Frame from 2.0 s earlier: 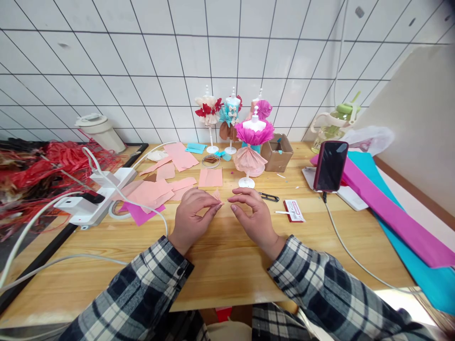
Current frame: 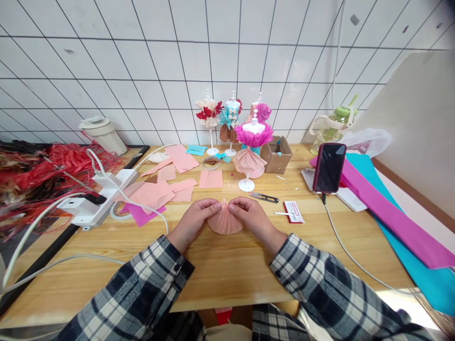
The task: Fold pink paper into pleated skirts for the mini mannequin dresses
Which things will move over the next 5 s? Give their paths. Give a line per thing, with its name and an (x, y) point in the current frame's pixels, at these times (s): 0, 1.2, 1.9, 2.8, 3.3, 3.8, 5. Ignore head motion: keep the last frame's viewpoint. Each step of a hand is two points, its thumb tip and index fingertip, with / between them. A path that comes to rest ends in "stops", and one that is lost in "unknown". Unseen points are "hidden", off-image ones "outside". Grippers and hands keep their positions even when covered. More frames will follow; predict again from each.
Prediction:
mini mannequin with magenta ruffled top: (252, 145) (252, 145) (266, 155) (285, 122) (292, 122) (293, 121) (277, 107)
pleated pink paper skirt piece: (225, 220) (244, 222) (297, 164) (277, 167) (278, 165) (275, 170) (262, 164)
left hand: (208, 204)/(209, 206) (226, 189)/(219, 178) (234, 199)/(237, 207) (248, 206)/(244, 225) (248, 208)/(243, 234) (250, 215)/(240, 241) (246, 203)/(238, 230)
right hand: (214, 206)/(214, 207) (239, 211)/(238, 209) (288, 145)/(282, 139) (270, 144)/(271, 143) (279, 140)/(281, 135) (279, 147)/(272, 138) (241, 207)/(225, 184)

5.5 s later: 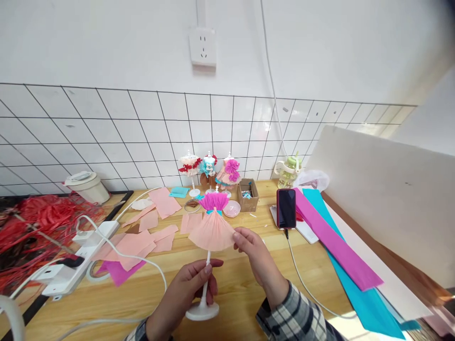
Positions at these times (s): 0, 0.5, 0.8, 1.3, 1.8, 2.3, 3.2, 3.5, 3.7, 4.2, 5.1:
mini mannequin with magenta ruffled top: (214, 211) (213, 214) (210, 217) (209, 221) (216, 222) (219, 225) (222, 233) (222, 234) (221, 237) (223, 234) (200, 218)
pleated pink paper skirt piece: (213, 232) (219, 237) (215, 240) (215, 240) (220, 242) (216, 248) (218, 257) (218, 258) (217, 268) (221, 264) (204, 231)
left hand: (200, 264)/(208, 263) (203, 267)/(208, 266) (198, 262)/(196, 272) (197, 265)/(197, 272) (192, 266)/(195, 271) (193, 269)/(194, 275) (196, 279)/(198, 295) (196, 281)/(199, 295) (194, 283)/(195, 299) (199, 283)/(197, 308) (188, 253)/(189, 259)
right hand: (220, 231)/(215, 235) (224, 233)/(216, 237) (210, 248)/(211, 244) (205, 253)/(208, 245) (210, 236)/(210, 231) (208, 235)/(210, 230) (215, 238)/(215, 237) (215, 239)/(216, 238) (213, 239)/(221, 235) (215, 239)/(215, 242) (255, 254)/(250, 241)

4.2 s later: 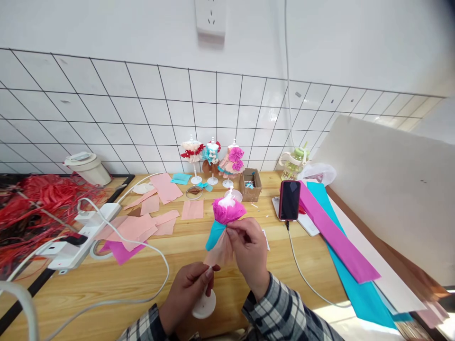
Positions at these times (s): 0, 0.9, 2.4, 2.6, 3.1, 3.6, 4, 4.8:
mini mannequin with magenta ruffled top: (223, 223) (201, 205) (212, 206) stops
pleated pink paper skirt piece: (222, 251) (205, 219) (213, 214) stops
small red and white card: (266, 240) (261, 239) (255, 232) (253, 233) stops
small white strip of tape: (251, 243) (251, 243) hidden hidden (237, 236) (187, 213) (193, 228) (194, 238)
left hand: (199, 267)/(195, 291) (188, 239)/(189, 244) (239, 240)/(241, 240) (235, 239)/(238, 240) (224, 239)/(228, 236) (162, 225)/(182, 216) (175, 248)/(188, 226) (187, 236)/(191, 232)
right hand: (216, 227)/(216, 229) (255, 243)/(251, 231) (243, 241)/(240, 242) (243, 241)/(238, 242) (242, 241)/(243, 221) (192, 242)/(193, 234) (196, 232)/(194, 227) (191, 236)/(188, 234)

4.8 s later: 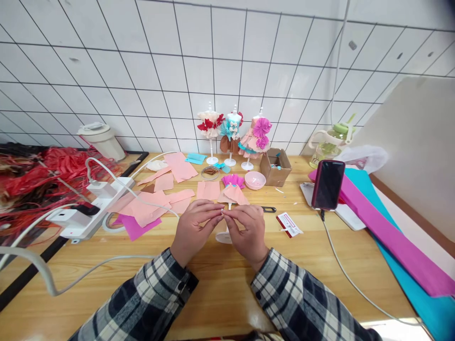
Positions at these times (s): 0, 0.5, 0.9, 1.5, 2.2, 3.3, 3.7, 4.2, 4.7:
small white strip of tape: (223, 213) (218, 212) (221, 210) (224, 212) (222, 210) hidden hidden (237, 214) (241, 228)
left hand: (207, 214)/(213, 210) (203, 211)/(207, 208) (207, 211)/(210, 208) (210, 214)/(212, 210) (207, 211)/(210, 207) (179, 211)/(180, 209) (183, 212)/(183, 212) (211, 224)/(213, 213) (217, 232)/(220, 225)
right hand: (213, 214)/(209, 212) (209, 216)/(204, 210) (211, 213)/(208, 207) (214, 212)/(213, 214) (212, 212)/(210, 210) (261, 169)/(257, 166) (250, 185)/(242, 174) (223, 224)/(217, 209) (223, 229)/(220, 217)

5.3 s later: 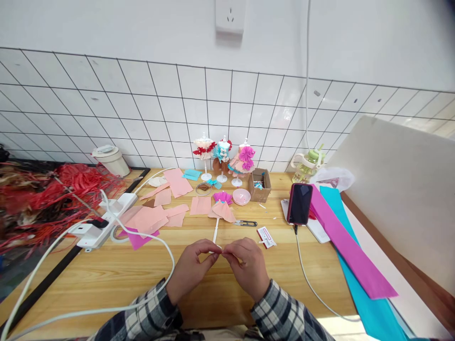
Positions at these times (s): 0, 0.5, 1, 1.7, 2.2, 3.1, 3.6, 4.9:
mini mannequin with magenta ruffled top: (222, 205) (219, 203) (215, 213) (209, 231) stops
pleated pink paper skirt piece: (224, 212) (221, 212) (213, 226) (200, 253) stops
left hand: (205, 249)/(208, 251) (202, 222)/(199, 227) unknown
right hand: (211, 252)/(208, 252) (233, 255)/(231, 235) (213, 255)/(206, 244) (206, 245)/(202, 234) (204, 243)/(199, 231) (202, 242)/(197, 232) (204, 242)/(196, 231) (207, 245)/(195, 232)

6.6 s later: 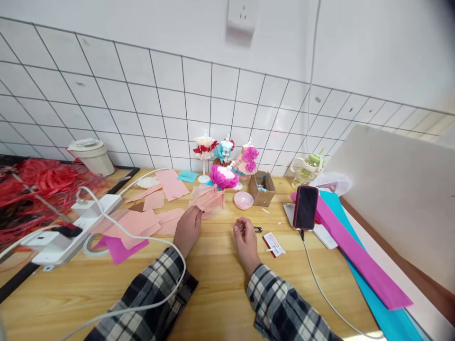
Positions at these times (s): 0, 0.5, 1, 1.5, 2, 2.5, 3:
mini mannequin with magenta ruffled top: (219, 186) (235, 191) (241, 197) (235, 195) (233, 193) (223, 188) (223, 191)
pleated pink paper skirt piece: (212, 202) (232, 209) (237, 211) (235, 211) (235, 213) (225, 207) (228, 210)
left hand: (189, 211)/(193, 210) (203, 222)/(204, 220) (207, 225)/(209, 224) (210, 228)/(211, 219) (208, 227)/(209, 226) (202, 221)/(202, 224) (205, 223)/(205, 222)
right hand: (223, 227)/(223, 222) (224, 208)/(228, 200) (225, 212)/(233, 208) (219, 213)/(230, 205) (226, 212)/(234, 199) (221, 210)/(214, 213) (211, 218)/(211, 216)

